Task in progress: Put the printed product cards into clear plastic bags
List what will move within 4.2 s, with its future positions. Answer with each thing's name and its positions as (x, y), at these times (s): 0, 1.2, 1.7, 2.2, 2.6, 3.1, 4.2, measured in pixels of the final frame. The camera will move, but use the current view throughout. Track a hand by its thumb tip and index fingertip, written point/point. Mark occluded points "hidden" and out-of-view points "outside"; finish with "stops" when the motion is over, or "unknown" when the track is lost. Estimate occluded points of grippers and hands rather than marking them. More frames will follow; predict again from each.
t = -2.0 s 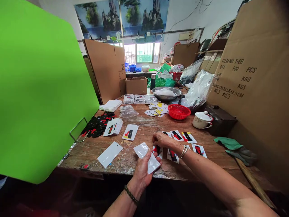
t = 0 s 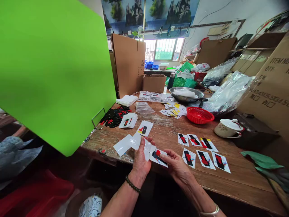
clear plastic bag with white backing: (142, 145) (144, 146) (141, 145) (148, 148) (150, 149) stops
red and black printed product card: (158, 157) (151, 152) (148, 151) (150, 151) stops
left hand: (143, 136)/(146, 138) (147, 139)/(149, 139) (144, 138)/(148, 138) (149, 142)/(151, 141) (146, 142)/(149, 143) (146, 143)/(148, 144) (148, 146)/(149, 144)
right hand: (160, 154)/(164, 152) (152, 153)/(157, 151) (149, 150)/(151, 150) (153, 151)/(157, 151) (158, 151)/(158, 151) (162, 150)/(162, 151) (160, 151)/(162, 153)

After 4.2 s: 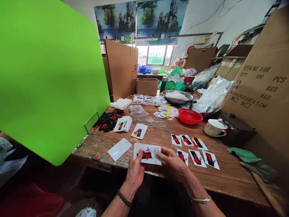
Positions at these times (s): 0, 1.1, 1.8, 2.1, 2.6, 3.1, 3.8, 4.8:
clear plastic bag with white backing: (147, 154) (148, 146) (144, 154) (148, 157) (147, 155) (149, 152) (149, 158) (147, 157)
red and black printed product card: (147, 154) (147, 148) (143, 156) (146, 159) (147, 158) (149, 154) (148, 160) (147, 159)
left hand: (144, 149)/(144, 147) (145, 145)/(143, 145) (140, 152)/(141, 149) (142, 152)/(135, 143) (148, 150)/(146, 152) (150, 145)/(151, 136) (146, 154)/(147, 152) (146, 153)/(144, 156)
right hand: (155, 154)/(157, 156) (244, 155)/(249, 165) (155, 146)/(159, 153) (154, 147)/(161, 154) (147, 150)/(153, 157) (149, 143)/(155, 149) (149, 147)/(150, 151) (148, 149)/(148, 152)

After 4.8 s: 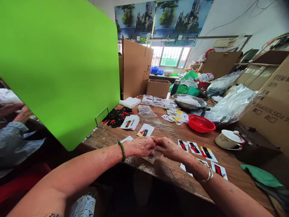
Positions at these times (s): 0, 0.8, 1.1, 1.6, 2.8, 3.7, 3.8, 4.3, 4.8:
clear plastic bag with white backing: (153, 156) (155, 157) (154, 158) (149, 167) (146, 133) (149, 129) stops
red and black printed product card: (152, 157) (156, 159) (154, 159) (150, 168) (146, 134) (149, 131) stops
clear plastic bag with white backing: (126, 140) (126, 140) (126, 140) (126, 140) (127, 145) (157, 145) (161, 148) (154, 150) (165, 151)
left hand: (152, 152)/(149, 154) (150, 148)/(148, 148) (152, 151)/(154, 154) (153, 153)/(154, 154) (123, 147)/(125, 142) (152, 146)/(149, 141) (162, 154)/(157, 150) (157, 158)/(153, 159) (156, 159)/(153, 159)
right hand: (153, 148)/(153, 152) (156, 151)/(156, 144) (156, 155)/(159, 150) (156, 160)/(163, 161) (150, 129)/(149, 126) (166, 150)/(166, 156) (165, 153)/(166, 158) (156, 158)/(157, 164) (159, 159)/(158, 164)

